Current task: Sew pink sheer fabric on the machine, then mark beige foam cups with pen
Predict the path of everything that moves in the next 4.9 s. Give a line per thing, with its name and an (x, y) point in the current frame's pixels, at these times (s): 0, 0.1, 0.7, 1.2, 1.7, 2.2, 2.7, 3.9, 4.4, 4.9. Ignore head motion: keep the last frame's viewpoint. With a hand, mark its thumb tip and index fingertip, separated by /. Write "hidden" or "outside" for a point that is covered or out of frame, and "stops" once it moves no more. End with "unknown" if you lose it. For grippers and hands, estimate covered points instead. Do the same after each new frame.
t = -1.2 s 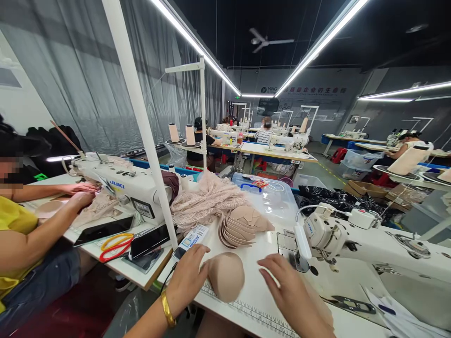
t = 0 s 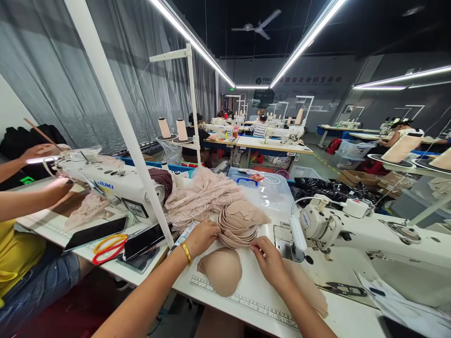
beige foam cup: hidden hidden (223, 245) (220, 271) (228, 274) hidden hidden hidden hidden hidden
beige foam cup: hidden hidden hidden hidden hidden (263, 267) (287, 276) hidden hidden hidden
left hand: (215, 234)/(217, 238) (216, 236)/(217, 240) (210, 249)/(209, 258) (216, 257)/(206, 266) (234, 244)/(240, 242) (211, 249)/(210, 255) (213, 284)/(224, 262) (218, 223)/(223, 219) (222, 226)/(222, 229) (212, 261)/(212, 261)
right hand: (254, 244)/(250, 248) (256, 246)/(252, 251) (314, 287)/(310, 276) (238, 281)/(238, 260) (263, 252)/(252, 233) (279, 271)/(277, 274) (293, 272)/(288, 257) (246, 230)/(245, 236) (250, 239)/(250, 248) (313, 283)/(315, 296)

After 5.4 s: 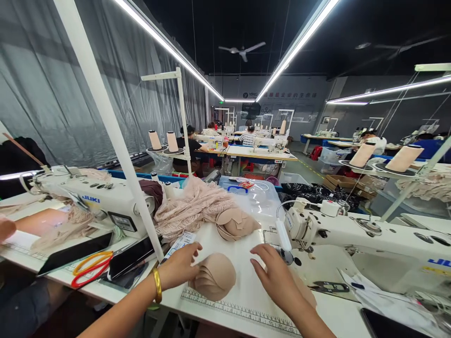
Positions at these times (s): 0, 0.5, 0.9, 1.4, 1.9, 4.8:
beige foam cup: hidden hidden (266, 264) (278, 280) (302, 294) hidden
left hand: (196, 270)/(202, 256) (214, 235)/(222, 227) (215, 234)/(223, 232) (219, 234)/(218, 236) (229, 246)/(224, 253) unknown
right hand: (257, 258)/(251, 254) (237, 235)/(234, 240) (281, 268)/(283, 278) (287, 282)/(282, 277) (249, 261)/(248, 268) (372, 287)/(366, 279)

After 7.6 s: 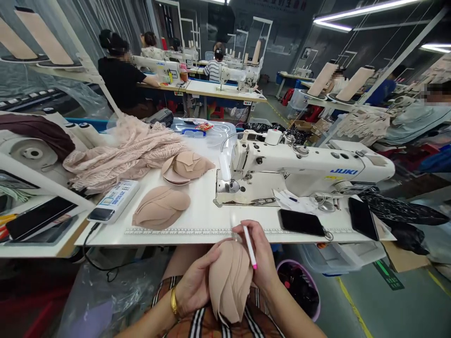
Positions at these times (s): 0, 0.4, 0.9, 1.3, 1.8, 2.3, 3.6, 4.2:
stack of beige foam cups: (230, 279) (238, 248) (235, 242) (210, 268) (177, 239) (180, 251) (209, 255) (212, 255)
white pen with pink end: (249, 246) (254, 241) (256, 242) (228, 245) (200, 218) (199, 226) (254, 256) (250, 241)
left hand: (220, 248)/(229, 239) (228, 228)/(227, 217) (223, 227)/(222, 215) (196, 234)/(209, 231) (159, 220)/(176, 210) (168, 225)/(183, 219) (192, 233)/(203, 220) (193, 238)/(205, 229)
right hand: (256, 227)/(245, 227) (253, 261)/(254, 268) (252, 260)/(249, 263) (234, 231)/(234, 223) (202, 211)/(207, 206) (205, 219)/(205, 213) (239, 243)/(234, 236) (247, 232)/(240, 224)

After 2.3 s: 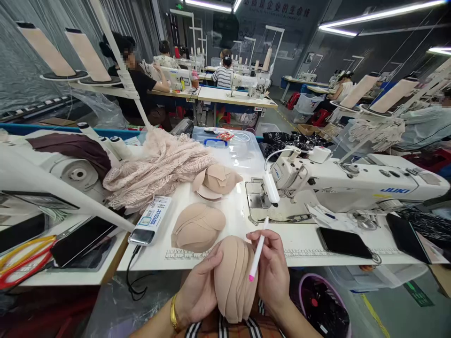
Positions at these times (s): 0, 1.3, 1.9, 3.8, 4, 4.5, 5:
stack of beige foam cups: (235, 278) (267, 284) (276, 284) (241, 254) (244, 252) (242, 255) (251, 256)
white pen with pink end: (258, 252) (329, 290) (314, 269) (276, 229) stops
metal thread snips: hidden hidden hidden (314, 209) (297, 238) (274, 251) (276, 254)
left hand: (223, 250)/(233, 241) (250, 259)/(250, 241) (251, 265)/(262, 255) (218, 256)/(224, 239) (219, 255)/(230, 239) (216, 254)/(233, 237) (222, 254)/(238, 243)
right hand: (264, 244)/(262, 237) (309, 274)/(298, 264) (311, 260)/(297, 248) (310, 219)/(304, 220) (303, 239)/(291, 236) (282, 253)/(274, 264) (281, 257)/(273, 267)

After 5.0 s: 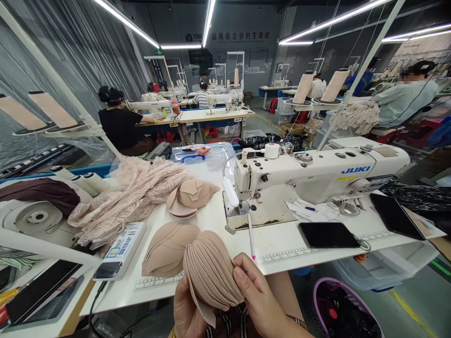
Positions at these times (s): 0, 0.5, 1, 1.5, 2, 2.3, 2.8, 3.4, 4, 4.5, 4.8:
stack of beige foam cups: (211, 272) (212, 271) (212, 271) (213, 270) (214, 272) (213, 274) (213, 276) (213, 275) (213, 298) (210, 308) (214, 310)
white pen with pink end: (251, 237) (251, 237) (251, 237) (251, 237) (251, 237) (251, 237) (251, 237) (251, 237) (251, 237) (276, 238) (264, 256)
metal thread snips: (235, 266) (235, 265) (235, 265) (236, 262) (237, 265) (238, 264) (237, 270) (238, 269) (276, 214) stops
left hand: (184, 277)/(199, 260) (185, 275)/(198, 262) (184, 273)/(200, 253) (185, 273)/(202, 252) (185, 275)/(203, 253) (184, 277)/(201, 252) (184, 280)/(200, 258) (184, 280)/(202, 253) (193, 295)/(197, 283) (191, 326)/(212, 265) (196, 328)/(215, 263)
right hand: (237, 268)/(236, 282) (237, 266)/(236, 284) (236, 266)/(237, 281) (237, 268)/(237, 279) (237, 268)/(239, 283) (241, 269)/(240, 281) (238, 273)/(238, 285) (239, 271)/(239, 286) (264, 233)/(248, 229) (264, 238)/(260, 242) (255, 252)/(256, 264)

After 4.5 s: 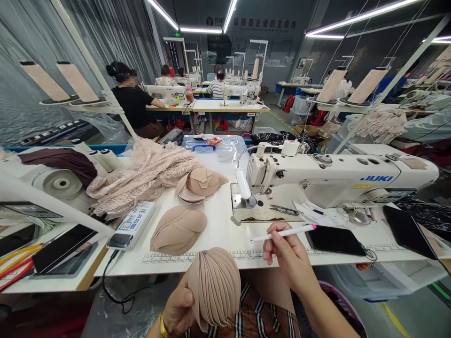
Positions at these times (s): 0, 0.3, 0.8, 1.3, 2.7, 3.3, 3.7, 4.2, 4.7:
stack of beige foam cups: (214, 286) (218, 289) (219, 290) (220, 289) (222, 284) stops
white pen with pink end: (285, 233) (271, 248) (274, 253) (270, 257) (268, 259) (269, 262) (268, 263) (262, 267) (266, 269)
left hand: (197, 298)/(217, 249) (202, 301)/(220, 248) (203, 300)/(224, 249) (205, 297)/(226, 258) (207, 293)/(222, 252) (210, 297)/(222, 256) (211, 298)/(224, 262) stops
right hand: (272, 231)/(267, 235) (263, 243)/(261, 254) (265, 248)/(263, 262) (262, 252)/(259, 267) (256, 257)/(252, 270) (256, 261)/(250, 272) (254, 263)/(248, 273) (250, 266)/(245, 277) (251, 269)/(246, 278)

